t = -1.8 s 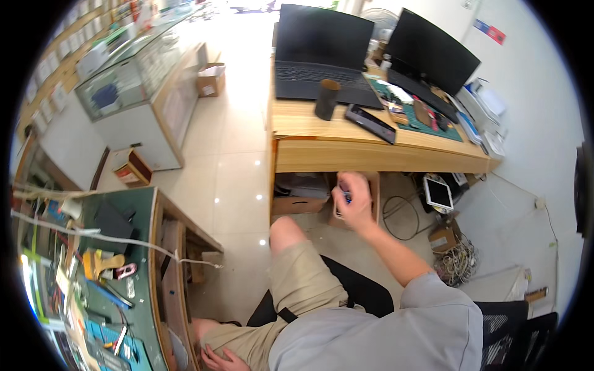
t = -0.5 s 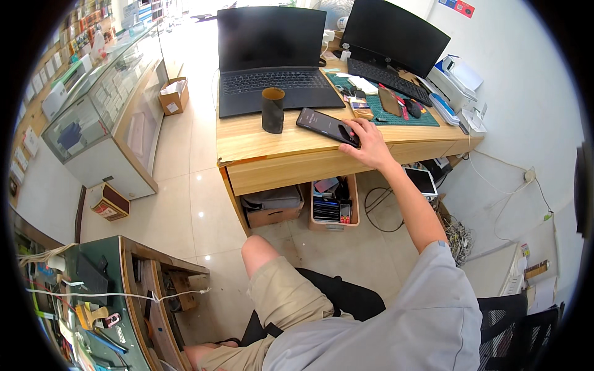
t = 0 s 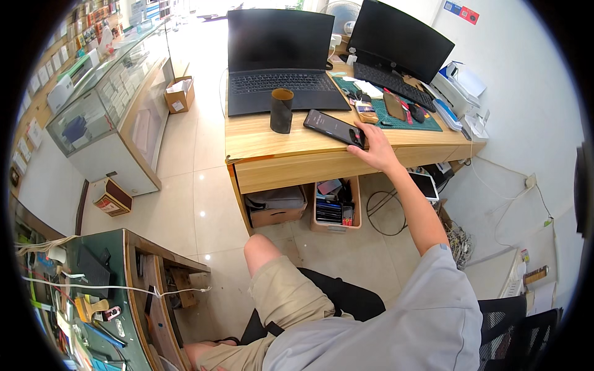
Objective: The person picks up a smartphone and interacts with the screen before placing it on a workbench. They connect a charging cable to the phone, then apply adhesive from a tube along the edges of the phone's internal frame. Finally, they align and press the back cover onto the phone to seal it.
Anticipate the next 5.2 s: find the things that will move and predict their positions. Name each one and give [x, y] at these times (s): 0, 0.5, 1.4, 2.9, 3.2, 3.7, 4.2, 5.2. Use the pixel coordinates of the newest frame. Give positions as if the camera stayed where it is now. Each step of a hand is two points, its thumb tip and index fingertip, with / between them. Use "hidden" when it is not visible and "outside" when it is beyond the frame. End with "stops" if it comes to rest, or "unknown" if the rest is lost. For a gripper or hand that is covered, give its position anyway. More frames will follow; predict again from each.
black smartphone with dark display: [335, 129] [335, 130] [344, 122] [348, 126] [299, 154] [110, 337] [105, 331] [104, 333]
left hand: [220, 366]/[200, 368] [220, 367]/[200, 369] [236, 369]/outside outside outside outside outside unknown
right hand: [350, 149]/[358, 123] [350, 151]/[356, 126] [360, 133]/[361, 105] [364, 146]/[366, 114] [332, 177]/[326, 136] [137, 348]/[104, 301] [124, 342]/[99, 306] outside

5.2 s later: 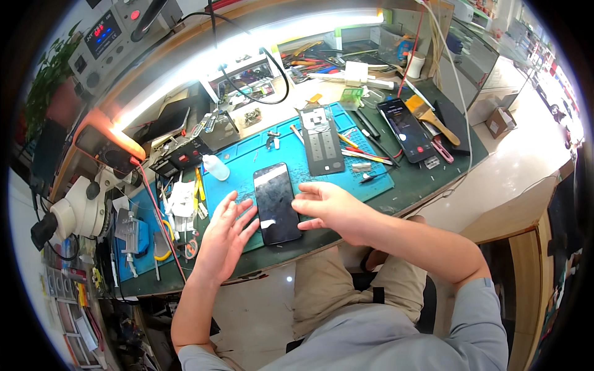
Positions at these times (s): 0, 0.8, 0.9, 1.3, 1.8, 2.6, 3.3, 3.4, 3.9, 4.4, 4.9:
smartphone with colorful wallpaper: [277, 204] [220, 147] [216, 148] [248, 166] [271, 161] [259, 140] stops
left hand: [228, 203]/[237, 194] [172, 146]/[232, 125] [169, 150]/[231, 130] [203, 159]/[265, 153] [230, 156]/[290, 159] [215, 158]/[254, 147] [226, 156]/[260, 147] [226, 156]/[261, 148] [224, 158]/[259, 149] stops
right hand: [289, 202]/[299, 187] [242, 161]/[233, 158] [248, 148]/[247, 161] [276, 127]/[268, 131] [282, 120]/[283, 135] [268, 157]/[262, 126] [270, 126]/[274, 142] [271, 126]/[274, 141] [268, 127]/[271, 143] [268, 126]/[272, 142] [270, 128]/[270, 122]

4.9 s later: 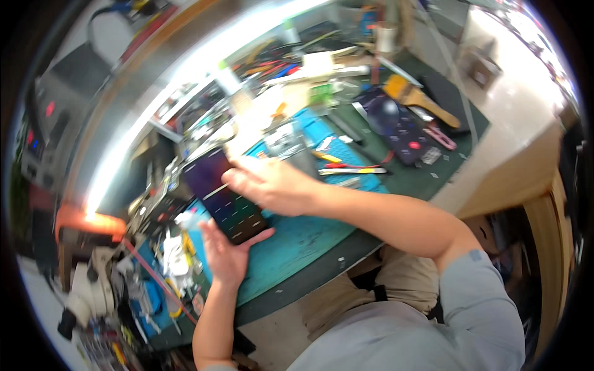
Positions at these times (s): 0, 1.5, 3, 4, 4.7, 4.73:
smartphone with colorful wallpaper: [225, 196] [214, 194] stops
left hand: [195, 223]/[228, 197] [185, 233]/[219, 196] [183, 228]/[223, 191] [186, 227]/[224, 188] [195, 226]/[225, 193] [195, 227]/[225, 193]
right hand: [229, 178]/[232, 161] [246, 234]/[215, 174] [248, 223]/[218, 184] [245, 213]/[220, 181] [241, 234]/[216, 175] [240, 235]/[216, 174]

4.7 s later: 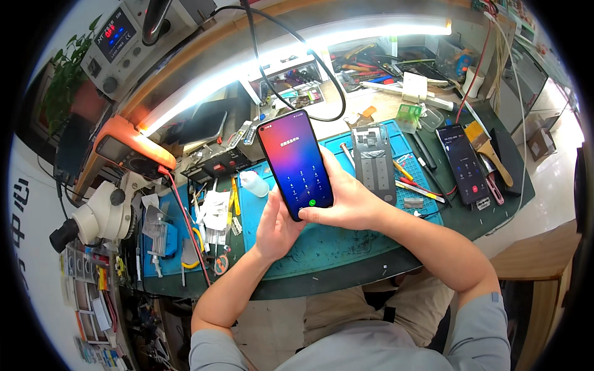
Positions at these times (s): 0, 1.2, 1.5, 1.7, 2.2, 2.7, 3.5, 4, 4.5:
left hand: [264, 189]/[300, 168] [265, 187]/[311, 171] [267, 187]/[312, 170] [266, 187]/[311, 170] [261, 185]/[304, 169] stops
right hand: [306, 213]/[303, 148] [324, 156]/[315, 142] [342, 133]/[324, 131] [350, 131]/[334, 124] [323, 185]/[307, 154] [323, 205]/[299, 151] [318, 181]/[311, 151] [336, 141]/[319, 143] [329, 172]/[309, 151]

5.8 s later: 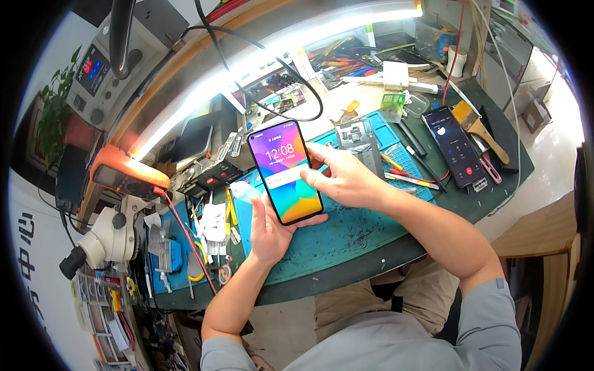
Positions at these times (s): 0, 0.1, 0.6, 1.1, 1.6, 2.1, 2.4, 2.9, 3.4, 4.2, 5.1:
right hand: [305, 172]/[299, 159] [307, 153]/[302, 160] [312, 147]/[301, 161] [304, 190]/[290, 162] [309, 209]/[284, 161] [311, 195]/[292, 159] [311, 186]/[297, 158] [308, 187]/[295, 158] [302, 198]/[292, 153] [329, 124]/[323, 123] [461, 199]/[474, 164]

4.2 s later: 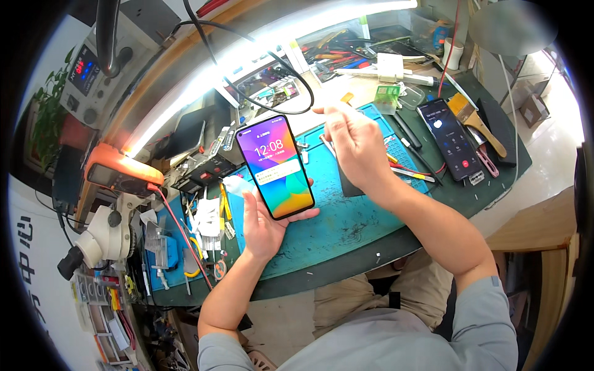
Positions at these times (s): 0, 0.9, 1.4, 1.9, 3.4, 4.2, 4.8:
smartphone with colorful wallpaper: [276, 168] [273, 169] [281, 171] [281, 171] [272, 167] [289, 184] [273, 209]
white charging cable: [510, 88] [510, 88] [510, 88] [510, 88] [510, 88] [502, 111] [486, 159]
left hand: [240, 189]/[283, 167] [236, 190]/[275, 170] [242, 191]/[281, 172] [244, 190]/[284, 172] [249, 184]/[278, 162] [255, 223]/[300, 164] [240, 227]/[314, 180]
right hand: [322, 116]/[316, 116] [457, 191]/[470, 157] [459, 188]/[466, 160] [459, 189]/[468, 158] [461, 180]/[471, 157] [484, 232]/[483, 231] [512, 301]/[512, 296]

